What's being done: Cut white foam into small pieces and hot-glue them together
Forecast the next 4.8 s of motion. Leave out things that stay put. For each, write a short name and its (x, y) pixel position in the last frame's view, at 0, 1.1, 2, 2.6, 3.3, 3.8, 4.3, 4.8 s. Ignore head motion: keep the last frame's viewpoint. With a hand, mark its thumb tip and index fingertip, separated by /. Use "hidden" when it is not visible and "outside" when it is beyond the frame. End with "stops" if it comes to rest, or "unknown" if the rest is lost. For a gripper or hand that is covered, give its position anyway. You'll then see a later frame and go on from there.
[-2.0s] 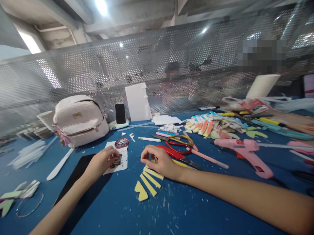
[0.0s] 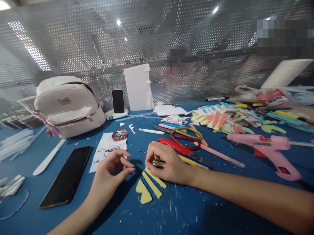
left hand: (133, 166)/(128, 156) (133, 167)/(130, 157) (138, 168)/(137, 158) (137, 168)/(137, 172) (130, 164)/(127, 156) (130, 164)/(125, 156) (133, 166)/(125, 155) (134, 168)/(128, 160)
right hand: (148, 162)/(151, 165) (146, 165)/(149, 168) (142, 165)/(145, 167) (144, 168)/(142, 166) (148, 160)/(150, 161) (150, 159)/(152, 161) (150, 161)/(152, 163) (152, 164)/(155, 167)

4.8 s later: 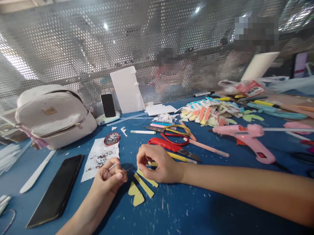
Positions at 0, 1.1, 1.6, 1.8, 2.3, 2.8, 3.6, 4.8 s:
thin beading thread: (132, 170) (131, 170) (130, 171) (130, 170) (131, 172) (131, 176) (132, 175) (131, 169)
left hand: (123, 171)/(118, 164) (124, 171)/(119, 165) (125, 168)/(119, 162) (123, 169)/(118, 165) (123, 174)/(119, 169) (129, 176)/(123, 174) (128, 174)/(125, 171) (124, 172)/(120, 166)
right hand: (140, 165)/(143, 167) (139, 164)/(142, 166) (138, 169)/(139, 170) (137, 169)/(139, 170) (137, 171)/(138, 172) (131, 176)/(131, 174) (136, 175)/(132, 174) (138, 162)/(139, 165)

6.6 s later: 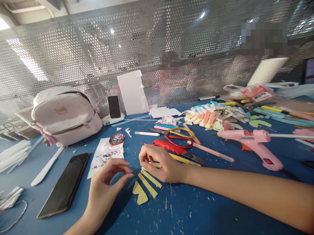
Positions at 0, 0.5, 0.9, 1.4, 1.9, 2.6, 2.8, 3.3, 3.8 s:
thin beading thread: (137, 169) (136, 174) (137, 176) (136, 173) stops
left hand: (130, 172)/(127, 167) (130, 173)/(128, 169) (134, 175)/(131, 169) (129, 174)/(125, 165) (126, 175)/(123, 166) (127, 174)/(123, 167) (126, 174)/(124, 165) (130, 175)/(128, 167) (127, 167)/(131, 160)
right hand: (143, 163)/(144, 165) (140, 170)/(142, 173) (137, 174)/(140, 176) (141, 171)/(144, 171) (142, 169)/(145, 171) (142, 167)/(145, 170) (142, 169)/(145, 170) (141, 171)/(144, 174) (137, 174)/(140, 174)

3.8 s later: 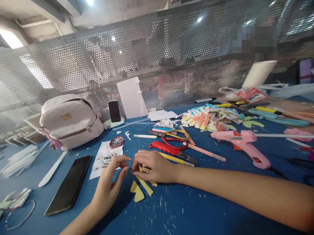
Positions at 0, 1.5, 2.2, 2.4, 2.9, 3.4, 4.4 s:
thin beading thread: (133, 172) (136, 160) (136, 160) (136, 160) (136, 161) (136, 160) (133, 170)
left hand: (124, 166)/(128, 161) (110, 156)/(112, 158) (110, 155)/(113, 157) (111, 154)/(112, 157) (111, 154)/(112, 158) (110, 155)/(106, 158) (126, 173)/(123, 165)
right hand: (133, 173)/(136, 173) (135, 160)/(138, 162) (135, 160)/(138, 162) (135, 160)/(138, 162) (135, 160)/(138, 162) (136, 160)/(138, 162) (136, 167)/(139, 169)

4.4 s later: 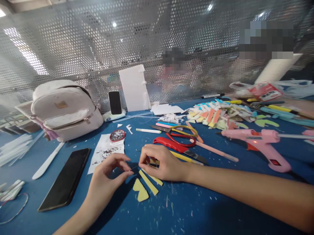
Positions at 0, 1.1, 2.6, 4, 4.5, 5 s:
thin beading thread: (137, 168) (137, 168) (137, 168) (141, 174) stops
left hand: (129, 170)/(126, 161) (131, 169)/(127, 160) (131, 168)/(127, 160) (138, 173)/(134, 178) (142, 179)/(139, 180) (139, 174)/(134, 169)
right hand: (141, 165)/(145, 167) (141, 165)/(145, 169) (143, 165)/(147, 167) (137, 178)/(140, 175) (140, 175)/(141, 177) (141, 173)/(140, 176)

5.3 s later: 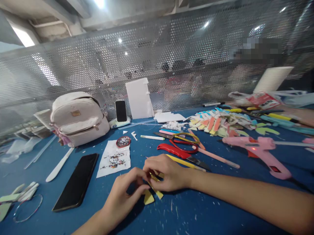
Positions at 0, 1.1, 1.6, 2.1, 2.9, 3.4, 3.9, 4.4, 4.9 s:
thin beading thread: (149, 181) (145, 170) (145, 170) (146, 168) (145, 170) stops
left hand: (148, 183)/(147, 183) (118, 154)/(118, 156) (119, 157)/(118, 160) (127, 157)/(124, 159) (137, 172)/(134, 164) (138, 174)/(136, 164) (137, 173)/(136, 163) stops
right hand: (151, 178)/(149, 180) (146, 169)/(148, 172) (147, 170)/(148, 174) (148, 167)/(149, 170) (150, 168)/(153, 170) stops

